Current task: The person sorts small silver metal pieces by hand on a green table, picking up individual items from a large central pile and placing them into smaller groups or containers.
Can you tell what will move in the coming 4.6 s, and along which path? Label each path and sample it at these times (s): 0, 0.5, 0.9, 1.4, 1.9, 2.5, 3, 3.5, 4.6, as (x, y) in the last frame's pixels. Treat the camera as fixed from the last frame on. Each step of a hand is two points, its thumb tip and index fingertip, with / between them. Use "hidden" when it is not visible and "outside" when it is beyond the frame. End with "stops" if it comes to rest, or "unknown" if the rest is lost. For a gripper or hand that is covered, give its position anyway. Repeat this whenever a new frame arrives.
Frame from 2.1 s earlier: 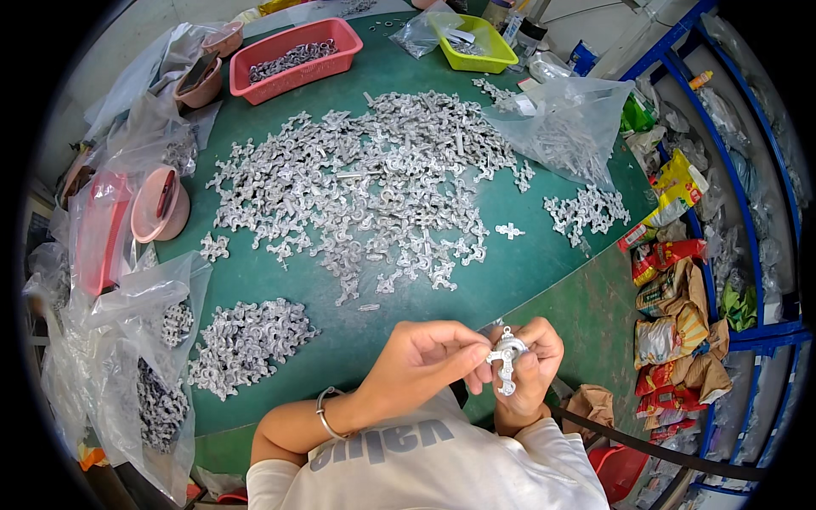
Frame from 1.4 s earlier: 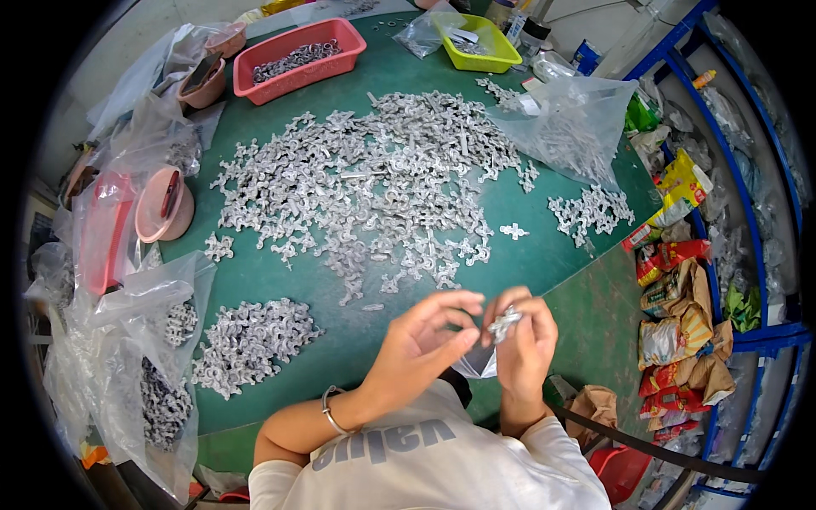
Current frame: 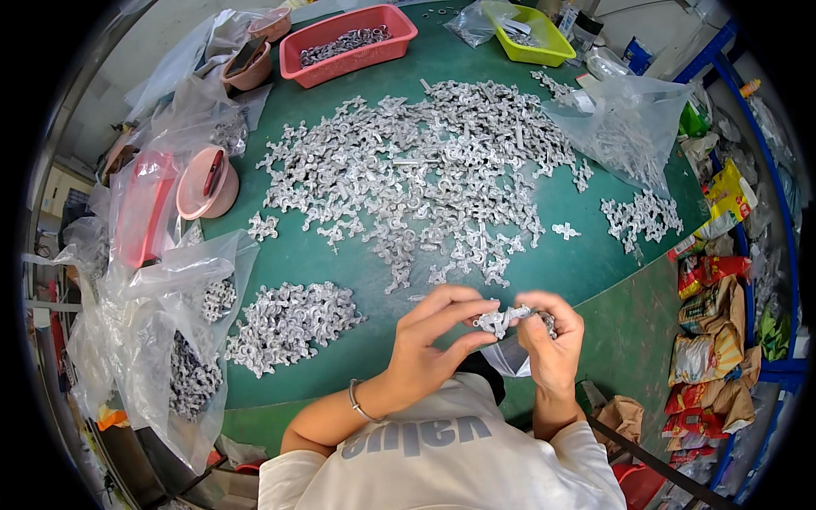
silver metal cross: (498, 320) (504, 332) (506, 337) (506, 338) (503, 332) hidden hidden hidden hidden
silver metal cross: hidden hidden hidden hidden hidden hidden (514, 240) (482, 323) (506, 360)
handful of silver metal pieces: (546, 324) hidden hidden hidden hidden hidden hidden (519, 334) hidden
left hand: (490, 340)/(492, 306) (483, 321)/(487, 344) (487, 320)/(488, 347) (485, 316)/(482, 352) (492, 319)/(484, 356) (462, 323)/(467, 341) (459, 326)/(465, 324) (456, 333)/(464, 312) (486, 392)/(481, 371)
right hand: (521, 318)/(515, 300) (534, 323)/(525, 327) (539, 337)/(527, 336) (536, 336)/(524, 338) (511, 310)/(501, 310) (533, 246)/(535, 234) (520, 254)/(523, 253) (496, 321)/(489, 328) (529, 333)/(504, 344)

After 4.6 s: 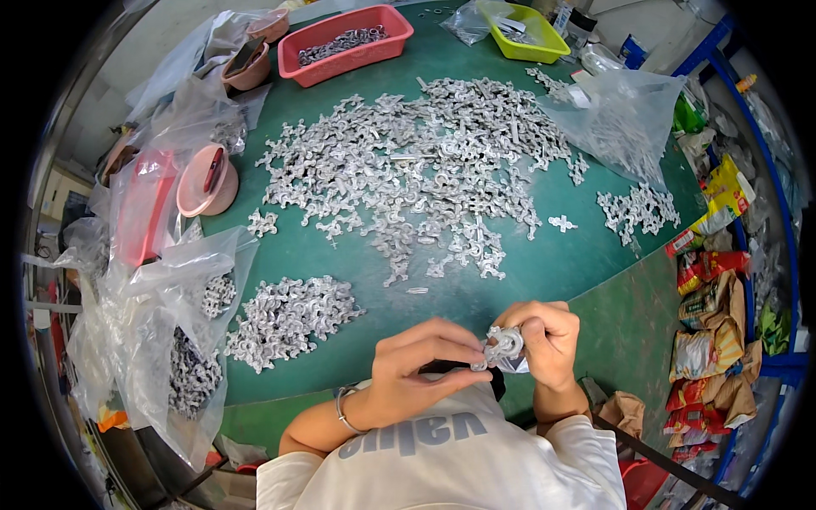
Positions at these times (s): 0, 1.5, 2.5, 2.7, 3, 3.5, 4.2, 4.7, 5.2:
silver metal cross: (504, 347) (540, 371) (542, 373) (541, 363) (531, 347) (517, 331) (506, 365) (466, 387) (464, 392)
handful of silver metal pieces: hidden hidden hidden hidden hidden (565, 331) (531, 367) (489, 383) (485, 387)
left hand: (484, 381)/(479, 358) (520, 410)/(540, 349) (517, 414)/(538, 350) (518, 396)/(538, 334) (506, 364)/(528, 327) (498, 344)/(519, 340) (491, 394)/(492, 350) (454, 415)/(452, 372) (449, 423)/(448, 376)
right hand: (526, 319)/(501, 332) (560, 348)/(535, 350) (569, 352)/(537, 351) (558, 333)/(538, 348) (544, 318)/(537, 326) (541, 315)/(538, 305) (527, 349)/(507, 343) (485, 364)/(472, 365) (479, 367)/(465, 370)

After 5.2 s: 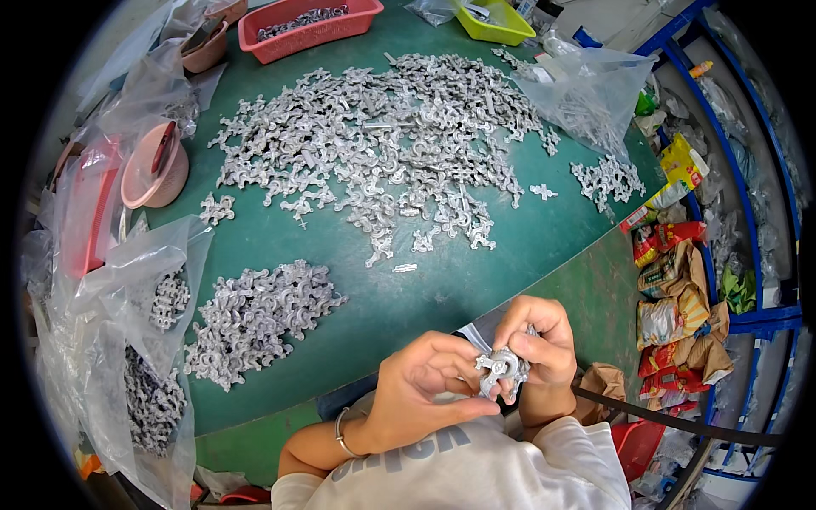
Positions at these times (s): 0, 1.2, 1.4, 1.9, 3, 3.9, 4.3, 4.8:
silver metal cross: (501, 367) (511, 366) (512, 366) (513, 365) (333, 298) hidden hidden hidden
silver metal cross: hidden hidden hidden hidden hidden (446, 316) (456, 332) (467, 339)
handful of silver metal pieces: (525, 356) (536, 356) (537, 355) (539, 355) (520, 278) (493, 330) (502, 347) (508, 352)
left hand: (486, 409)/(478, 353) (506, 407)/(489, 356) (506, 408)/(489, 355) (503, 402)/(490, 354) (330, 316)/(320, 287) (423, 330)/(426, 298) (431, 339)/(438, 316) (439, 344)/(447, 319)
right hand: (515, 335)/(497, 342) (518, 336)/(506, 343) (518, 336)/(507, 343) (521, 335)/(509, 342) (496, 262)/(498, 255) (468, 318)/(470, 320) (478, 348)/(480, 336) (477, 363)/(488, 345)

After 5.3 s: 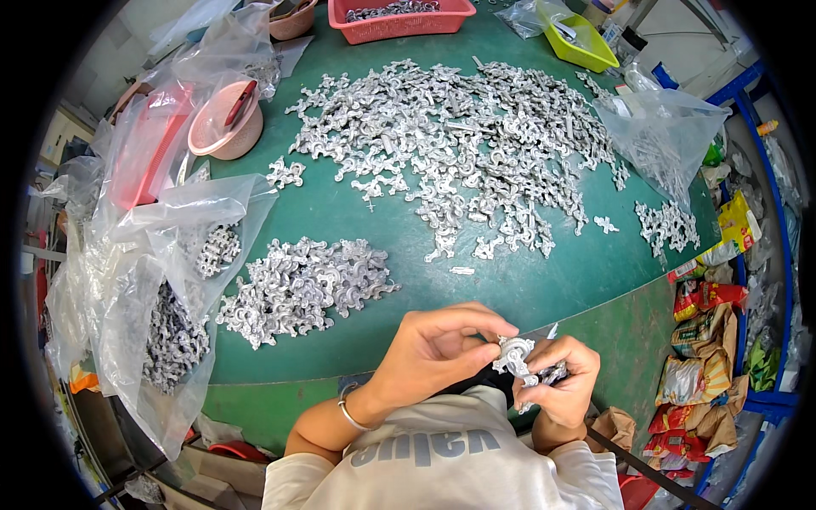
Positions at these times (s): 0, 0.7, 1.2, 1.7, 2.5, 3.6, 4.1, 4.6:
silver metal cross: hidden hidden hidden hidden (419, 310) (486, 341) (481, 333) hidden
handful of silver metal pieces: (544, 377) (547, 376) (527, 381) (508, 335) (489, 344) (536, 372) (530, 364) (529, 348)
left hand: (492, 354)/(512, 329) (493, 352)/(514, 328) (485, 346)/(484, 334) (422, 323)/(409, 303) (410, 309)/(400, 274) (461, 348)/(476, 318) (457, 339)/(468, 311) (303, 281)/(303, 262)
right hand: (510, 393)/(531, 368) (517, 386)/(533, 365) (529, 341)/(517, 354) (516, 308)/(508, 321) (458, 338)/(455, 312) (491, 363)/(510, 343) (488, 354)/(502, 335) (527, 239)/(532, 222)

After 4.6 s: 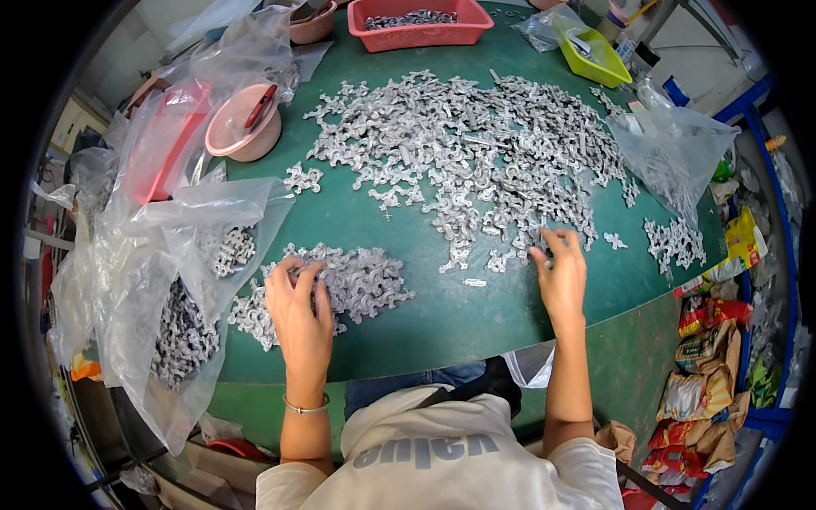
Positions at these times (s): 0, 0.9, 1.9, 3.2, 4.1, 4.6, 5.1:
silver metal cross: hidden (496, 345) (511, 353) hidden hidden hidden hidden
handful of silver metal pieces: (536, 359) (534, 331) (556, 350) hidden (557, 347) (559, 351) (551, 357)
left hand: (318, 287)/(318, 268) (465, 346)/(492, 323) (487, 365)/(492, 346) (350, 317)/(344, 299) (482, 341)/(489, 322) (481, 346)/(491, 345) (479, 345)/(490, 349)
right hand: (536, 253)/(542, 237) (501, 329)/(500, 329) (529, 343)/(519, 335) (553, 268)/(567, 260) (523, 344)/(527, 322) (534, 336)/(530, 337) (536, 331)/(530, 336)

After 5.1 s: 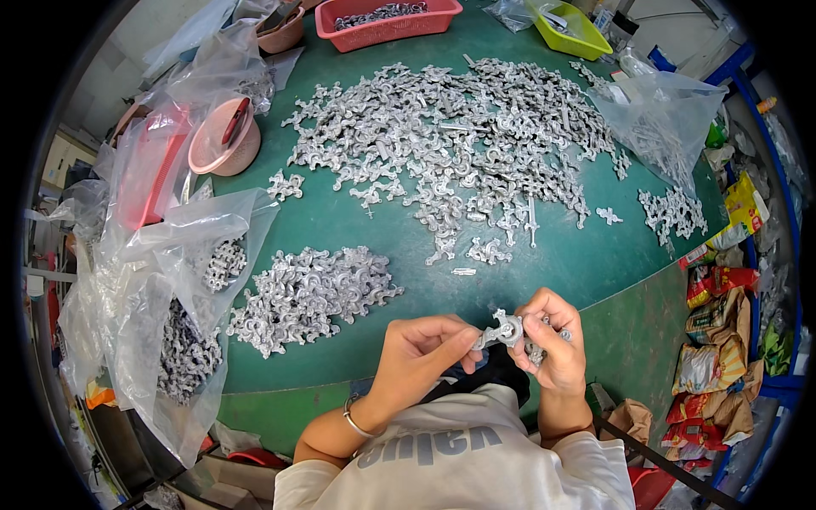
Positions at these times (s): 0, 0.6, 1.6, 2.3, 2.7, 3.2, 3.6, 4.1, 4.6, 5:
silver metal cross: hidden hidden hidden (527, 311) (532, 321) (538, 332) (533, 342) (523, 334) (518, 331) (517, 329)
handful of silver metal pieces: (546, 343) (543, 343) (551, 303) (564, 335) (568, 346) (571, 362) (569, 352) (555, 354) (551, 351) (549, 350)
left hand: (469, 335)/(481, 340) (466, 338)/(484, 337) (488, 267)/(490, 237) (509, 333)/(523, 291) (514, 341)/(525, 297) (513, 348)/(528, 305) (512, 337)/(517, 320) (503, 316)/(513, 319) (502, 317)/(510, 314) (500, 315)/(507, 313)
right hand: (528, 317)/(523, 323) (528, 315)/(521, 317) (553, 277)/(547, 263) (537, 332)/(543, 313) (536, 345)/(549, 326) (531, 362)/(553, 343) (558, 334)/(554, 335) (561, 331)/(547, 333) (562, 340)/(536, 326) (562, 332)/(532, 320)

